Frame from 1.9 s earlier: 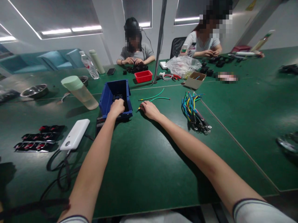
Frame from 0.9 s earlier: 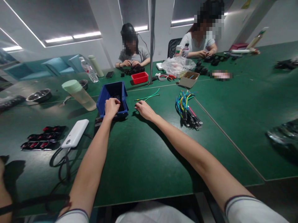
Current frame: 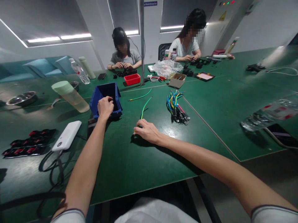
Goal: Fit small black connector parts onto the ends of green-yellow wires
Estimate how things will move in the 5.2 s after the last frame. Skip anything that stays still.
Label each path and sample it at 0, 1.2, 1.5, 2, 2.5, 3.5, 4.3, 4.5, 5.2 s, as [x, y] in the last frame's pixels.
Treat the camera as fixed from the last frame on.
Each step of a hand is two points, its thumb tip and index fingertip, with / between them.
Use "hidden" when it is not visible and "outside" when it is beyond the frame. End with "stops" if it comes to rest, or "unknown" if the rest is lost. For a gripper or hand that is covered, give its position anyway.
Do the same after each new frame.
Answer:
green-yellow wire with ring terminal: [143, 110] [144, 113] [143, 112] [147, 115] [148, 116] [150, 116] stops
small black connector sleeve: [110, 100] [121, 120] [123, 122] [129, 127] [129, 127] [131, 130] stops
left hand: [113, 101]/[112, 99] [125, 122]/[125, 119] [128, 123]/[127, 121] [132, 128]/[132, 125] [133, 129]/[133, 126] [134, 132]/[135, 129] [137, 134]/[137, 131] stops
right hand: [134, 133]/[135, 131] [136, 130]/[137, 130] [138, 129]/[138, 129] [138, 131]/[140, 133] [138, 132]/[140, 134] [143, 133]/[146, 134] stops

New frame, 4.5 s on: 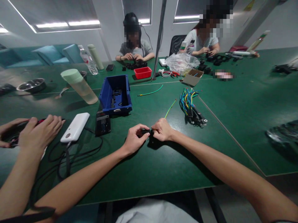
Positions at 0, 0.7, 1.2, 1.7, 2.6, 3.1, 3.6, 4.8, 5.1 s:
green-yellow wire with ring terminal: [166, 115] [165, 115] [167, 117] [170, 118] [176, 123] [178, 122] [179, 126] [179, 134] [179, 134]
left hand: [150, 134]/[149, 131] [149, 133]/[148, 130] [145, 130]/[145, 127] [143, 131]/[145, 128] [145, 132]/[148, 130] [146, 132]/[148, 130] [148, 133]/[150, 131] [146, 136]/[149, 132] [146, 136]/[148, 132]
right hand: [155, 134]/[159, 135] [153, 134]/[158, 136] [152, 131]/[154, 133] [152, 130]/[153, 130] [154, 131]/[153, 131] [154, 131]/[157, 132] [152, 133]/[155, 134] [152, 135]/[154, 134] [153, 135]/[153, 132]

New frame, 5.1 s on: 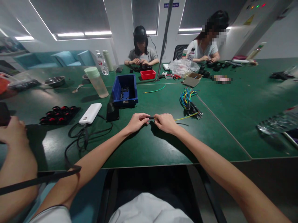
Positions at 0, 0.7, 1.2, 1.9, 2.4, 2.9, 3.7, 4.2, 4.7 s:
green-yellow wire with ring terminal: [177, 120] [175, 115] [167, 111] [169, 115] [171, 116] [172, 113] [171, 114] [170, 114] [170, 110]
small black connector sleeve: [151, 118] [150, 118] [145, 114] [147, 117] [150, 119] [152, 117] [150, 118] [149, 119] [152, 120]
left hand: [149, 120]/[151, 117] [150, 119]/[152, 117] [145, 116]/[147, 113] [146, 120]/[149, 118] [147, 121]/[150, 120] [147, 119]/[149, 117] [148, 119]/[145, 119] [148, 120]/[147, 119] [149, 122]/[152, 121]
right hand: [155, 120]/[155, 120] [152, 118]/[154, 119] [148, 115]/[148, 115] [150, 118]/[150, 117] [149, 121]/[151, 120] [150, 119]/[153, 119] [150, 118]/[153, 120] [150, 119]/[153, 121] [151, 120]/[155, 123]

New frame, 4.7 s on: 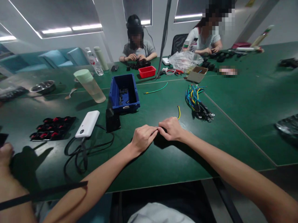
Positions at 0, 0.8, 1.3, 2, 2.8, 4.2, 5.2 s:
green-yellow wire with ring terminal: [179, 116] [166, 100] [167, 100] [173, 92] [206, 79] [197, 88] hidden
small black connector sleeve: [158, 128] [151, 114] [154, 115] [163, 113] [203, 101] hidden hidden
left hand: [156, 132]/[159, 130] [150, 117]/[151, 120] [154, 118]/[155, 120] [132, 95]/[130, 94] [130, 98]/[131, 96] [130, 99]/[131, 95] unknown
right hand: [158, 129]/[161, 131] [152, 114]/[154, 107] [155, 112]/[158, 106] [163, 109]/[164, 102] [203, 95]/[200, 92] [202, 104]/[199, 101] [204, 105]/[201, 103]

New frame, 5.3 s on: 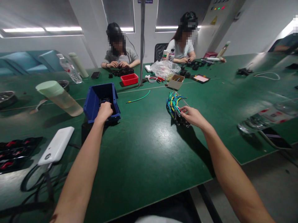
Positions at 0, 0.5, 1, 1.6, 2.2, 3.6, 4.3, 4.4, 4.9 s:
green-yellow wire with ring terminal: [140, 98] [140, 98] [140, 98] [140, 98] [140, 98] [140, 104] [147, 124] [147, 122] [151, 122]
right hand: [181, 113]/[179, 111] [174, 112]/[179, 109] [168, 110]/[179, 105] [160, 111]/[164, 103] [136, 113]/[134, 111] [129, 110]/[127, 110] [132, 140]/[133, 139] [132, 140]/[133, 139] [135, 136]/[135, 136]

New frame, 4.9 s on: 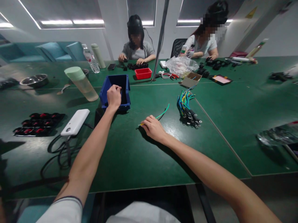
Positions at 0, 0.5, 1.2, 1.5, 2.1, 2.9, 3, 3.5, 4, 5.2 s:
small black connector sleeve: [118, 89] [125, 113] [135, 122] [135, 122] [136, 121] [137, 123] [137, 123] [137, 123] [139, 124] [142, 122]
left hand: [120, 88]/[120, 89] [128, 109]/[128, 111] [136, 120]/[138, 122] [137, 120]/[137, 122] [138, 121]/[139, 121] [140, 124]/[141, 123] [140, 124]/[141, 123] [140, 123]/[140, 122] [141, 125]/[142, 122] [140, 123]/[141, 121]

